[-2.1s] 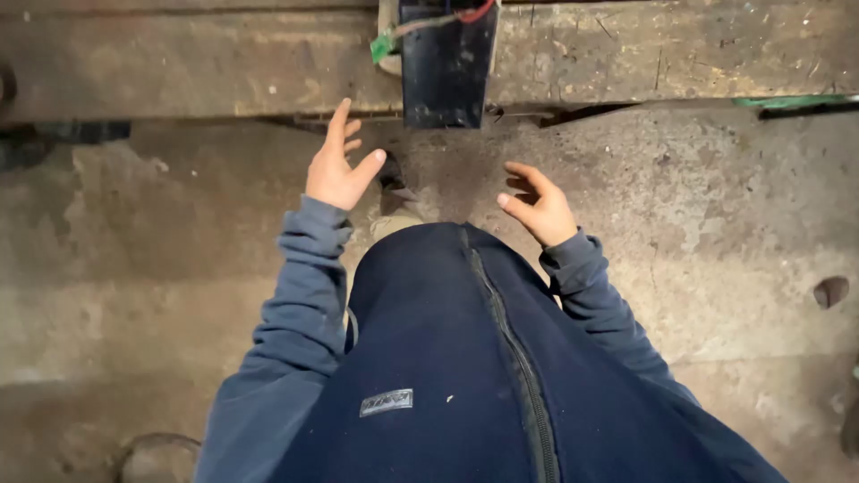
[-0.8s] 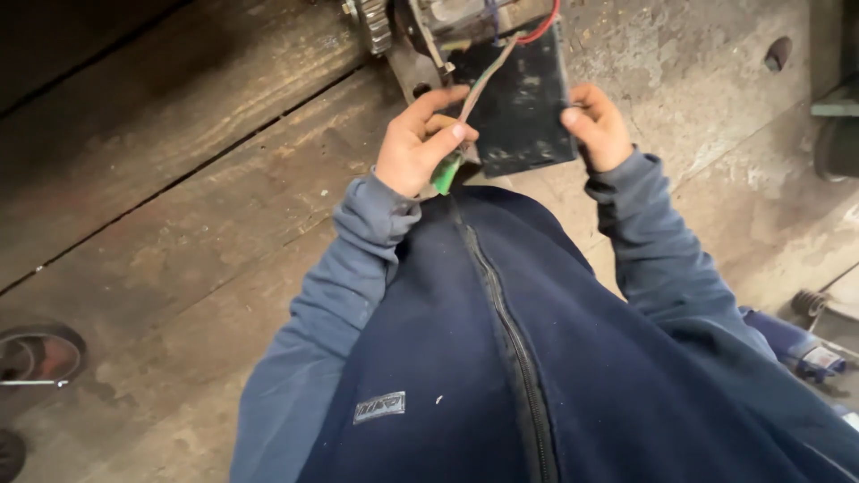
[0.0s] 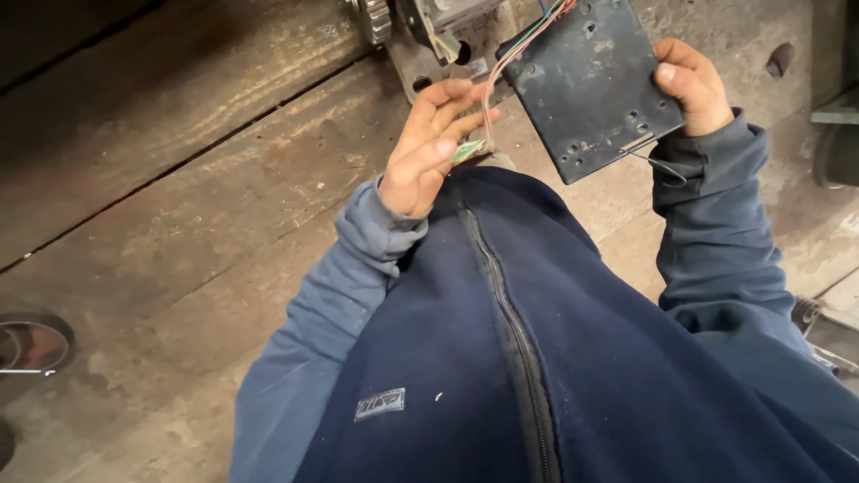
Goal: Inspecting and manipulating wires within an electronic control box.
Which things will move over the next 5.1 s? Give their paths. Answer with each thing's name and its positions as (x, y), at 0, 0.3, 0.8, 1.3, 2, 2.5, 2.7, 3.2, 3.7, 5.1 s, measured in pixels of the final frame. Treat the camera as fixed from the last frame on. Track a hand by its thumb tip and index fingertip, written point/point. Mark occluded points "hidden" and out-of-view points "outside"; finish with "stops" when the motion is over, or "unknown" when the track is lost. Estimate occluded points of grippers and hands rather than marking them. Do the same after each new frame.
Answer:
black electronic control box: (588, 89) (563, 93) (530, 87) (498, 92) (497, 83) (503, 85) (507, 84) (505, 86) (491, 93) (451, 121)
long green circuit board strip: (448, 46) (448, 46) (448, 46) (335, 83) (263, 149) (250, 101) (235, 81) (255, 94) stops
small green circuit board with ribbon cable: (466, 152) (451, 145) (384, 138) (394, 120) (407, 98) (407, 98) (407, 98) (397, 105) hidden hidden
left hand: (448, 142)/(467, 83) (415, 175)/(436, 84) (406, 141)/(375, 95) (363, 94)/(358, 85) (280, 154)/(279, 152) (244, 89)/(238, 92) (245, 76)/(220, 67) (424, 89)/(419, 81) (406, 117)/(402, 108) (398, 122)/(410, 79)
right hand: (665, 70)/(642, 68) (637, 80)/(603, 73) (610, 77)/(569, 78) (564, 78)/(558, 59) (566, 73)/(563, 56) (576, 77)/(569, 62) (584, 74)/(575, 63) (589, 74)/(576, 64) (538, 119)/(546, 91) (478, 194)/(468, 155)

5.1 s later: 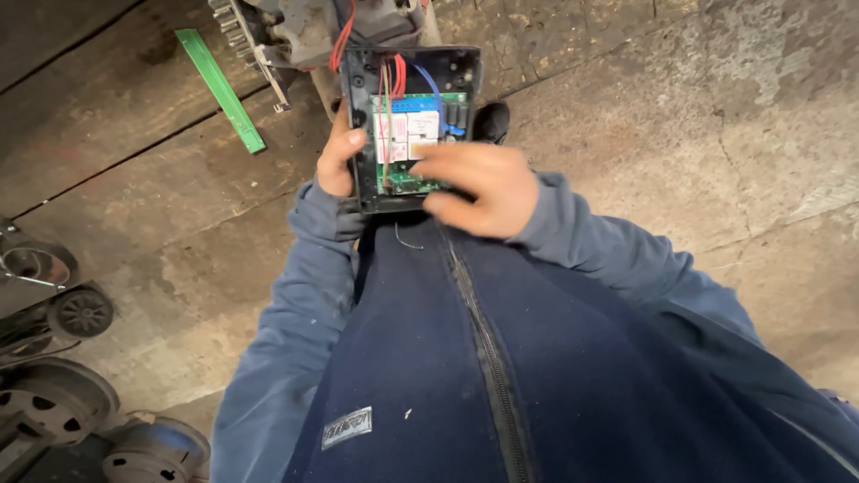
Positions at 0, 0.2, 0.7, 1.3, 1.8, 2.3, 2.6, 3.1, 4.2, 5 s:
black electronic control box: (411, 129) (412, 127) (414, 124) (421, 134) (414, 138) (414, 136) (415, 134) (414, 136) (402, 140) (395, 141)
left hand: (355, 134)/(371, 82) (352, 130)/(376, 80) (356, 130)/(371, 72) (358, 139)/(356, 105) (373, 133)/(382, 107) (384, 135)/(372, 94) (369, 130)/(369, 91) (371, 129)/(371, 93) (367, 122)/(370, 102) (355, 105)/(360, 93)
right hand: (435, 208)/(421, 171) (513, 125)/(525, 95) (454, 153)/(448, 117) (456, 162)/(448, 119) (450, 164)/(445, 118) (449, 160)/(443, 114) (450, 160)/(444, 116) (449, 161)/(443, 119) (442, 165)/(443, 133) (438, 168)/(441, 132)

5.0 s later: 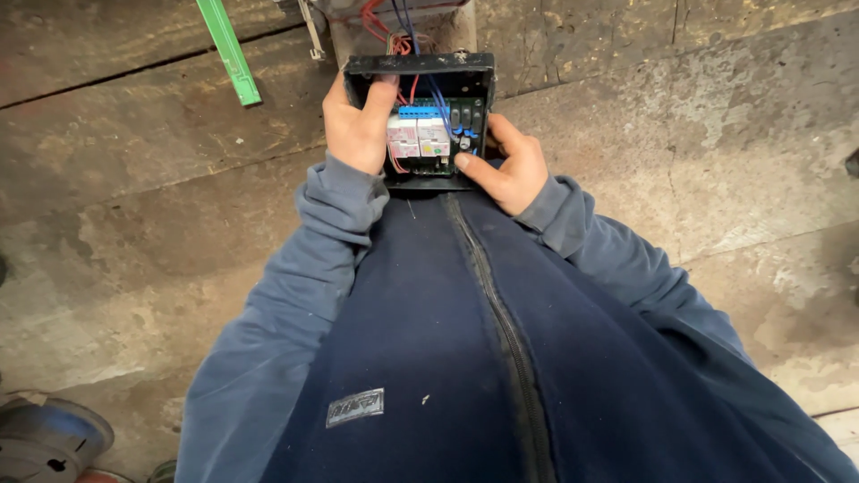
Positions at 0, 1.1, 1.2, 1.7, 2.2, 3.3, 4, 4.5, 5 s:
black electronic control box: (421, 123) (420, 123) (420, 123) (424, 120) (427, 119) (441, 103) (446, 109) (451, 111) (456, 109)
left hand: (391, 77)/(393, 65) (400, 83)/(386, 61) (403, 86)/(387, 58) (395, 83)/(392, 59) (392, 85)/(392, 55) (376, 87)/(421, 72) (412, 112)/(412, 64) (425, 121)/(406, 70) (415, 112)/(404, 73)
right hand: (460, 159)/(468, 123) (458, 160)/(465, 127) (457, 161)/(464, 128) (459, 157)/(462, 125) (462, 155)/(462, 121) (528, 99)/(471, 105) (484, 113)/(492, 91) (483, 107)/(486, 99) (490, 111)/(492, 105)

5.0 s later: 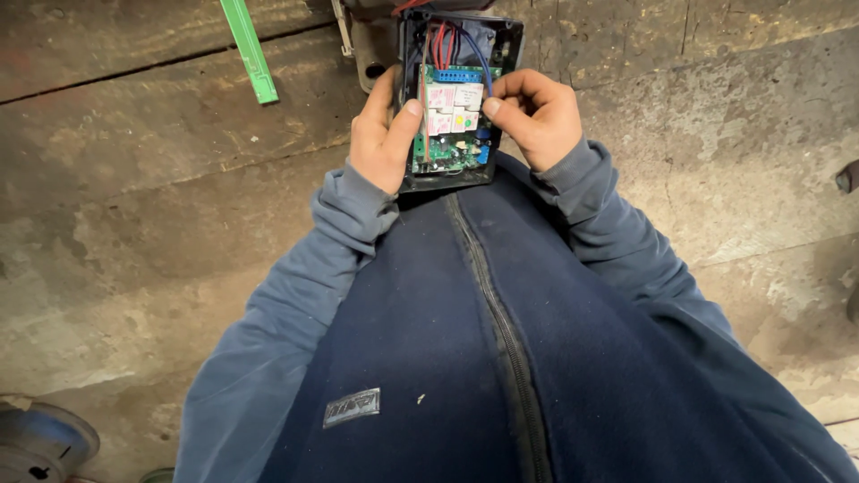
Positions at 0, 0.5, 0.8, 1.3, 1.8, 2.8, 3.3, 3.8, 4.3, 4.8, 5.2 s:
black electronic control box: (456, 102) (457, 101) (451, 101) (455, 99) (449, 101) (441, 107) (434, 109) (433, 105) (444, 99) (438, 109) (433, 107)
left hand: (415, 104)/(405, 65) (409, 99)/(411, 59) (400, 92)/(413, 59) (409, 92)/(416, 57) (390, 90)/(412, 64) (369, 98)/(401, 63) (357, 91)/(395, 74) (356, 87)/(393, 64) (376, 96)/(378, 46) (378, 113)/(379, 70) (378, 114)/(377, 76)
right hand: (490, 105)/(492, 99) (496, 101)/(493, 98) (494, 97)/(491, 91) (495, 96)/(492, 88) (548, 82)/(530, 68) (512, 124)/(523, 56) (505, 158)/(523, 70) (504, 148)/(522, 61) (501, 129)/(520, 55) (495, 130)/(506, 66) (485, 127)/(498, 67)

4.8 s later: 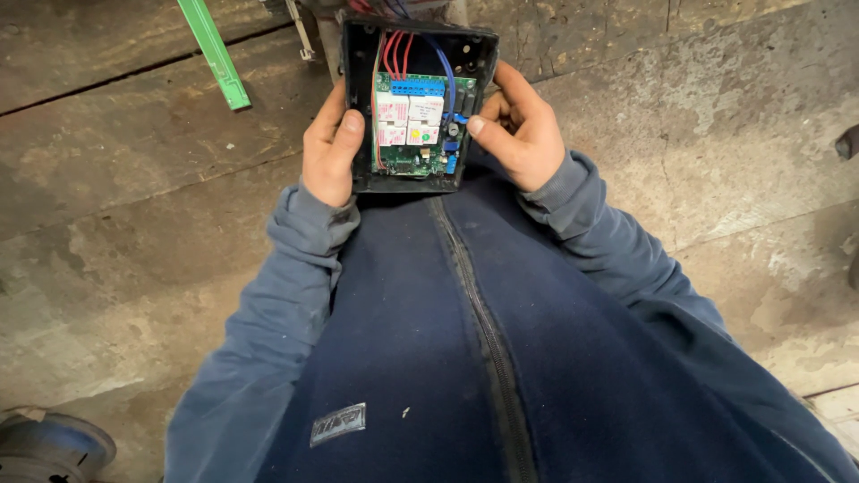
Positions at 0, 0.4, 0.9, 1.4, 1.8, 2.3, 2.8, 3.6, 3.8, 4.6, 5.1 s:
black electronic control box: (417, 107) (413, 105) (421, 87) (418, 85) (417, 77) (424, 61) (426, 66) (407, 75) stops
left hand: (355, 116)/(355, 71) (356, 116)/(354, 76) (377, 115)/(367, 75) (377, 106)/(366, 65) (379, 106)/(369, 62) (370, 78)/(353, 39) (387, 92)/(357, 49) (425, 109)/(415, 90) (428, 91)/(423, 80) (413, 68)/(421, 80) (404, 81)/(398, 84)
right hand: (476, 125)/(484, 58) (468, 122)/(477, 59) (471, 91)/(477, 33) (462, 75)/(472, 57) (433, 63)/(447, 57) (443, 58)/(458, 56) (456, 63)/(469, 55) (443, 124)/(435, 88) (446, 136)/(436, 107) (430, 71)/(433, 62) (438, 70)/(445, 61)

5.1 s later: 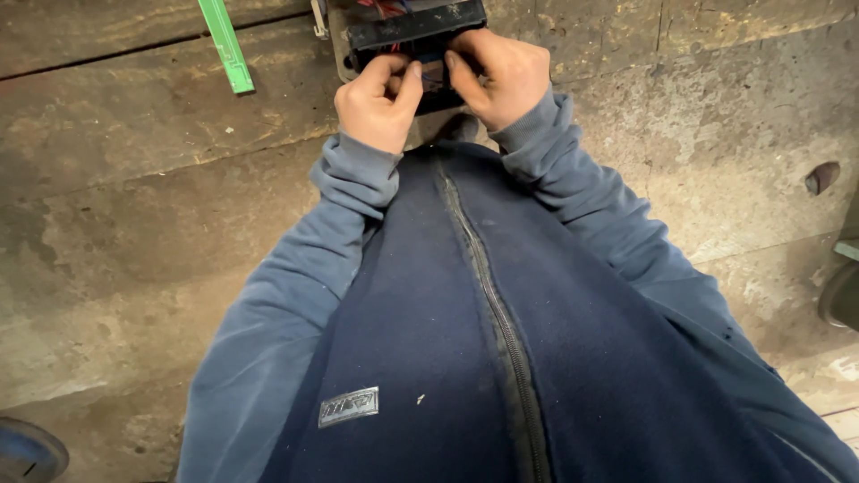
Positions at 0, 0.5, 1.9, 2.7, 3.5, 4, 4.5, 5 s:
black electronic control box: (417, 56) (417, 56) (417, 56) (417, 56) (417, 56) (417, 56) (419, 60) (423, 75)
left hand: (415, 67)/(408, 69) (422, 77)/(413, 72) (418, 54)/(425, 66) (400, 137)/(403, 140) (390, 91)/(376, 46) (390, 90)/(385, 59) (379, 82)/(341, 51) (381, 92)/(351, 60)
right hand: (450, 56)/(456, 48) (468, 72)/(475, 63) (482, 49)/(465, 54) (467, 115)/(459, 116) (459, 119)/(454, 115) (458, 117)/(453, 113) (450, 91)/(455, 42) (458, 101)/(459, 74)

